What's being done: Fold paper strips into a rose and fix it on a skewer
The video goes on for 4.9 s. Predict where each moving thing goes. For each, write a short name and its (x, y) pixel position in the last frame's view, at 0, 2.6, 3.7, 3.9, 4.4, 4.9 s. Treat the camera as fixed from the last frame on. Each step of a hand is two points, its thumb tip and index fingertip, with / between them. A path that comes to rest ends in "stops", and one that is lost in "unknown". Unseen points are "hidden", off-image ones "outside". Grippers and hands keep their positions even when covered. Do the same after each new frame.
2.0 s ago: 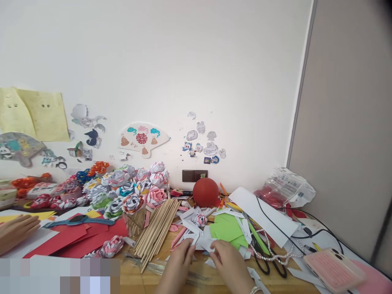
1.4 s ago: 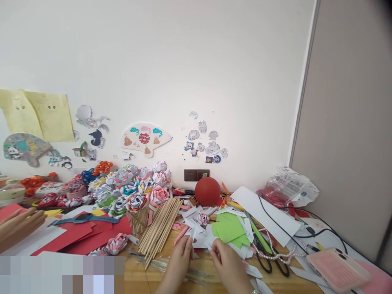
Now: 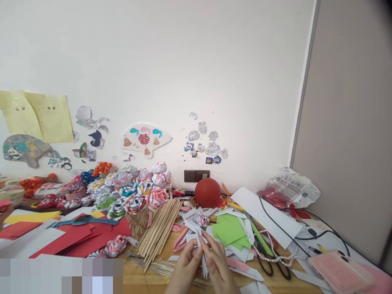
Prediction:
bundle of folded white and pink paper strips: (202, 249) (199, 237) (179, 241) (180, 238) (180, 228) (175, 233)
folded pink paper strips: hidden hidden (221, 260) (223, 262) (192, 229) (196, 228)
left hand: (204, 247)/(206, 247) (201, 243)/(200, 257) (184, 242)/(176, 251) (177, 240)/(175, 249) (174, 238)/(185, 237) (183, 232)/(184, 234)
right hand: (206, 258)/(199, 236) (204, 227)/(200, 222) (212, 253)/(218, 251) (219, 256)/(221, 256) (199, 231)/(194, 219) (206, 226)/(201, 229)

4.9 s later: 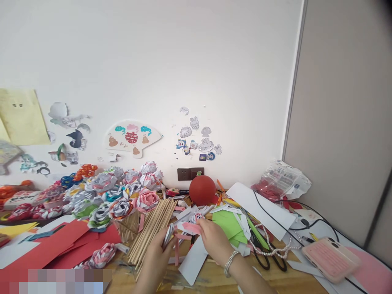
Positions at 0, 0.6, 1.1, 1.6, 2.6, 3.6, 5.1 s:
bundle of folded white and pink paper strips: (168, 237) (163, 232) (180, 240) (182, 244) (189, 252) (188, 245) (174, 230)
folded pink paper strips: (190, 229) (191, 223) (185, 238) (185, 244) (189, 254) hidden hidden
left hand: (177, 235)/(178, 237) (173, 228)/(174, 228) (180, 240)/(185, 232) (181, 240)/(186, 234) (187, 244)/(197, 255) (194, 247)/(197, 258) (180, 234)/(180, 238)
right hand: (201, 226)/(196, 230) (198, 227)/(195, 232) (190, 242)/(189, 253) (187, 241)/(188, 252) (190, 239)/(187, 234) (187, 233)/(186, 237) (192, 230)/(187, 223)

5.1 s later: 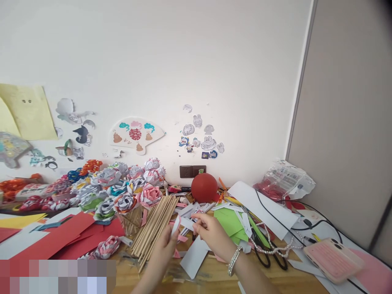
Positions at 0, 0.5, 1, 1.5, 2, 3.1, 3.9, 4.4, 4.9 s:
bundle of folded white and pink paper strips: (176, 225) (174, 227) (171, 229) (169, 230) (170, 230) (170, 231) (174, 234) (180, 232) (187, 234)
folded white paper strips: hidden hidden (189, 224) (188, 232) (186, 233) (180, 228) (182, 233) hidden hidden
right hand: (194, 226)/(189, 219) (199, 247)/(190, 236) (197, 242)/(190, 232) (193, 242)/(191, 237) (196, 238)/(190, 233) (189, 232)/(185, 223) (185, 247)/(177, 240) (190, 237)/(185, 238) (189, 229)/(184, 219)

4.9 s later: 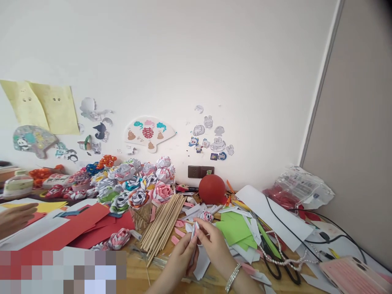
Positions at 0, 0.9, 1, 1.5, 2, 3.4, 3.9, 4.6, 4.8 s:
bundle of folded white and pink paper strips: (194, 234) (192, 241) (192, 242) (191, 247) (189, 242) (168, 224) (178, 235) (179, 229) (178, 229)
left hand: (197, 234)/(198, 245) (195, 233)/(196, 243) (195, 233)/(195, 245) (196, 234)/(196, 242) (195, 236)/(191, 247) (178, 223)/(173, 232) (176, 242)/(179, 242) (189, 227)/(186, 238) (190, 228)/(187, 239)
right hand: (196, 229)/(192, 219) (191, 278)/(193, 215) (190, 279)/(192, 215) (188, 276)/(189, 217) (188, 279)/(189, 220) (200, 243)/(196, 235) (193, 230)/(187, 234) (191, 225)/(186, 213) (190, 229)/(188, 202)

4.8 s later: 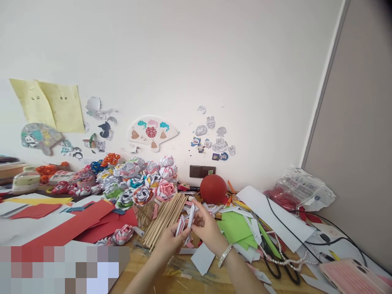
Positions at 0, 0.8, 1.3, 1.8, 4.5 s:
bundle of folded white and pink paper strips: (181, 226) (165, 218) (166, 217) (174, 219) (174, 221)
folded pink paper strips: hidden (181, 235) (184, 228) (188, 218) hidden
left hand: (193, 226)/(189, 237) (174, 213)/(176, 224) (175, 214)/(176, 225) (182, 217)/(180, 231) (182, 217)/(183, 228)
right hand: (192, 227)/(191, 200) (187, 240)/(182, 239) (191, 241)/(185, 240) (191, 221)/(187, 216) (230, 205)/(224, 204)

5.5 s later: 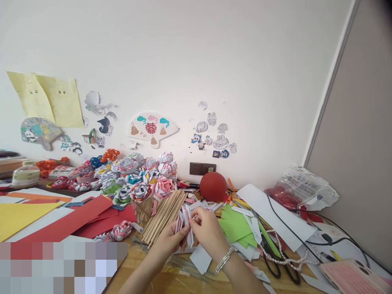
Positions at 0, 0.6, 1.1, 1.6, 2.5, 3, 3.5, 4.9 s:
bundle of folded white and pink paper strips: (184, 224) (184, 234) (182, 232) (185, 231) (187, 230) (187, 232) (194, 231) (194, 226)
left hand: (192, 224)/(186, 238) (191, 230)/(194, 241) (189, 225)/(191, 234) (191, 226)/(195, 233) (192, 222)/(193, 229) (192, 222)/(197, 219) (200, 234)/(198, 220) unknown
right hand: (193, 221)/(189, 223) (189, 220)/(188, 224) (185, 259)/(187, 203) (189, 259)/(185, 204) (196, 218)/(192, 210) (192, 220)/(186, 214) (190, 229)/(185, 217) (189, 224)/(196, 226)

